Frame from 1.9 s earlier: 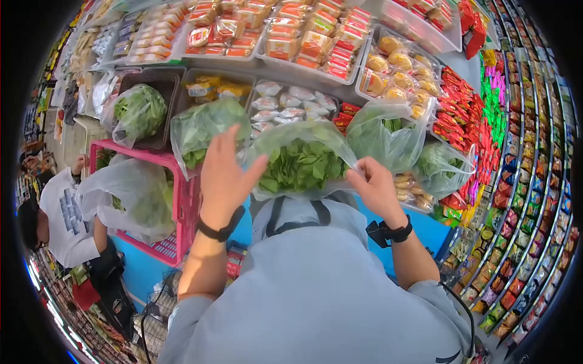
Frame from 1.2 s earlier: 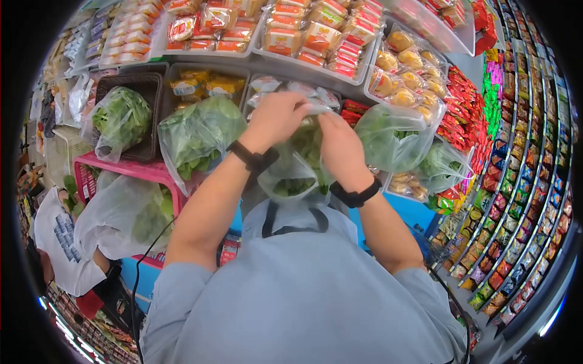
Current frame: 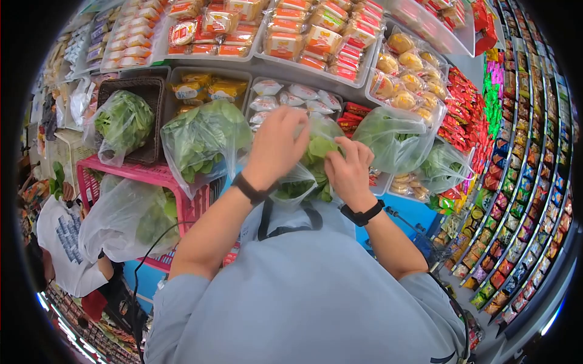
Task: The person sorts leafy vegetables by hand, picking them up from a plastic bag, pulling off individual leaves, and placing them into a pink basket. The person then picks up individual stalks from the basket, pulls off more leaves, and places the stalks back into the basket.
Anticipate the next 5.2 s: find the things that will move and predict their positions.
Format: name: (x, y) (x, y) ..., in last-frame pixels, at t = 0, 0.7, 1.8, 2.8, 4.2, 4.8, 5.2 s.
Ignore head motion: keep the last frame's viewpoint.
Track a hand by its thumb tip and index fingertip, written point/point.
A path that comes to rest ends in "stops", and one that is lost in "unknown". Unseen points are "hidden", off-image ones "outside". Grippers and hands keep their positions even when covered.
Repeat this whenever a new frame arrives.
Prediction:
single green leaf with stem: (321, 146) (329, 137) (326, 132) (323, 124) (320, 124) (318, 122) (318, 116)
left hand: (310, 129)/(304, 122) (320, 155)/(313, 151) (315, 133)/(317, 123) (321, 132)/(323, 121) (312, 122)/(319, 117) (312, 120)/(315, 116) (310, 117)/(314, 112)
right hand: (332, 162)/(332, 158) (342, 131)/(345, 124) (331, 155)/(335, 146) (331, 142)/(333, 140) (330, 152)/(324, 140) (328, 150)/(323, 138) (327, 147)/(323, 137)

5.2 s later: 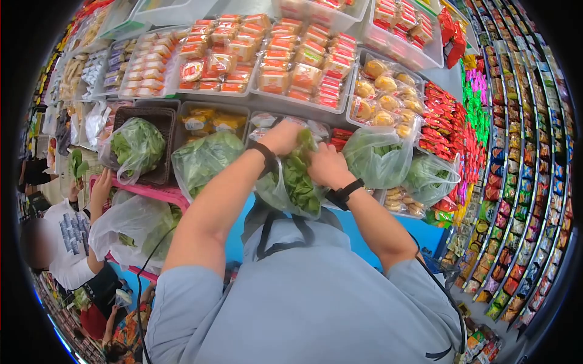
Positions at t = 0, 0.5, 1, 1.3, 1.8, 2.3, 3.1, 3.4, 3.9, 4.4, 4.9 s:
clear plastic bag of leafy greens: (291, 180) (293, 183) (293, 183) (293, 183) (293, 183) (301, 179) (305, 201) (310, 204) (309, 198) (303, 207) (279, 202)
single green leaf with stem: (305, 140) (303, 142) (275, 158) (194, 140) hidden hidden hidden hidden hidden hidden hidden
left hand: (299, 141)/(302, 137) (283, 150)/(287, 142) (254, 176)/(256, 168) (159, 153)/(161, 148) (138, 145)/(128, 141) (297, 196)/(290, 182) (239, 226)/(232, 178) (229, 245)/(226, 196) (221, 256)/(218, 202) (212, 279)/(213, 229) (242, 236)/(247, 211)
right hand: (315, 165)/(311, 158) (322, 156)/(321, 139) (277, 183)/(269, 168) (276, 156)/(273, 141) (337, 146)/(337, 139) (337, 184)/(339, 182) (373, 195)/(394, 146) (394, 203)/(415, 150) (399, 204)/(421, 151) (412, 228)/(424, 157) (368, 180)/(381, 140)

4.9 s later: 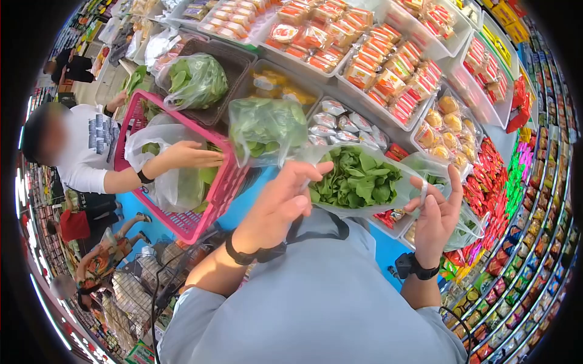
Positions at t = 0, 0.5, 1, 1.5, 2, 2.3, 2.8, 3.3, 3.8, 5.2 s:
clear plastic bag of leafy greens: (355, 180) (354, 175) (352, 172) (362, 192) (355, 151) (350, 153) (345, 155) stops
clear plastic bag of leafy greens: (426, 177) (426, 177) (426, 177) (426, 177) (426, 177) (426, 177) (426, 177) (423, 196) (425, 212) (415, 190)
left hand: (306, 199)/(317, 177) (335, 206)/(340, 190) (338, 203)/(342, 189) (286, 187)/(306, 164) (366, 90)/(371, 103) (354, 85)/(351, 91) (390, 147)/(380, 130) (437, 193)/(447, 177) (433, 215)/(431, 183) (278, 187)/(273, 179)
right hand: (430, 195)/(449, 166) (420, 182)/(436, 155) (410, 186)/(417, 169) (427, 228)/(436, 224) (418, 160)/(416, 166) (429, 183)/(426, 179) (470, 206)/(475, 206) (460, 232)/(462, 223) (470, 254)/(474, 244) (325, 249)/(325, 239)

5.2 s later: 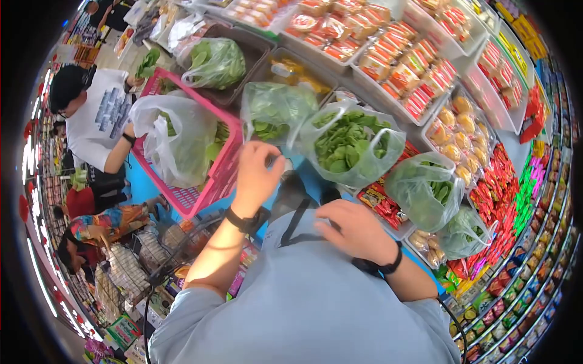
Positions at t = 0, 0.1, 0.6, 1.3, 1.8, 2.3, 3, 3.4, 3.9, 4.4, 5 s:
clear plastic bag of leafy greens: (276, 112) (276, 112) (267, 106) (261, 102) (267, 105) (272, 108) (264, 112) (264, 112) (264, 112) (264, 112) hidden
large white plastic bag of greens: (175, 136) (175, 136) (175, 136) (175, 136) (175, 136) (175, 136) (175, 136) (175, 136) (175, 136) (158, 133) (155, 142)
small green leaf scrap: hidden hidden hidden hidden hidden hidden (233, 142) (182, 132) hidden hidden hidden
left hand: (282, 161)/(277, 153) (266, 154)/(262, 143) (219, 117)/(225, 101) (203, 104)/(224, 88) (217, 116)/(234, 101) (225, 135)/(237, 120) (203, 182)/(205, 171) (195, 189)/(197, 178) (175, 191)/(176, 180) (164, 153)/(165, 146) (141, 204)/(135, 187)
right hand: (321, 225)/(322, 214) (298, 220)/(298, 209) (280, 134)/(292, 104) (286, 81)/(293, 70) (285, 82)/(293, 76) (265, 128)/(269, 130) (233, 135)/(243, 138) (180, 119)/(184, 125) (185, 58)/(186, 48) (142, 126)/(142, 117) (134, 148)/(139, 146)

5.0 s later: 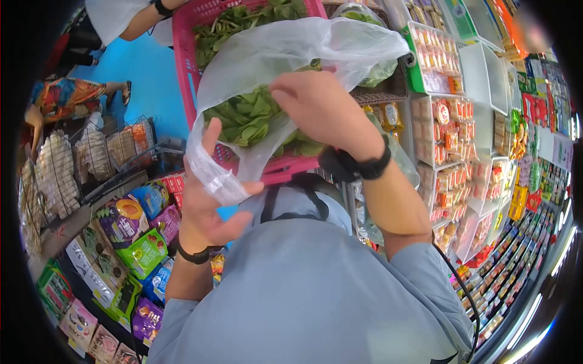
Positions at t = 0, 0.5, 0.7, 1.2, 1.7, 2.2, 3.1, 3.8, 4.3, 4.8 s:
large white plastic bag of greens: (278, 91) (258, 89) (263, 86) (264, 92) (267, 88) (262, 90) (260, 91) (254, 88) (261, 96) (258, 94)
bok choy stalk: hidden hidden hidden hidden hidden hidden hidden hidden (259, 67) (296, 121)
left hand: (243, 212)/(255, 182) (245, 203)/(250, 170) (243, 207)/(244, 177) (188, 202)/(202, 177) (197, 195)/(211, 167) (177, 191)/(187, 164) (149, 211)/(190, 170) (174, 209)/(214, 166) (158, 188)/(188, 161) (283, 219)/(261, 177)
right hand: (278, 94)/(277, 90) (266, 88)/(267, 83) (267, 87)/(268, 82) (279, 98)/(277, 89) (250, 98)/(261, 94) (311, 119)/(301, 126) (263, 121)/(273, 118) (249, 105)/(254, 97) (255, 89)/(261, 85) (326, 110)/(310, 120)

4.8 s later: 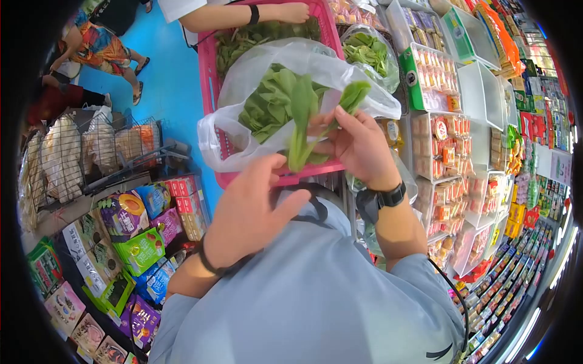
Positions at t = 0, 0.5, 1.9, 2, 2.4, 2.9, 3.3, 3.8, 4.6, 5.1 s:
bok choy stalk: (314, 118) (389, 128) (461, 225) (464, 233) (461, 233) (459, 209) (425, 148) (388, 156) (460, 217) (448, 235)
broad bok choy leaf: hidden hidden hidden hidden hidden (429, 288) (415, 287) (397, 78) hidden hidden
left hand: (300, 199)/(282, 162) (343, 173)/(342, 137) (439, 249)/(437, 240) (441, 255)/(439, 246) (439, 264)/(442, 250) (445, 224)/(438, 228) (406, 180)/(413, 180) (366, 212)/(372, 187) (426, 244)/(433, 230) (421, 238)/(429, 229)
right hand: (340, 110)/(326, 118) (390, 169)/(377, 142) (454, 254)/(458, 239) (451, 263)/(455, 252) (443, 259)/(441, 255) (425, 274)/(436, 272) (408, 261)/(412, 255) (415, 85)/(413, 88) (441, 247)/(440, 231) (431, 250)/(444, 238)

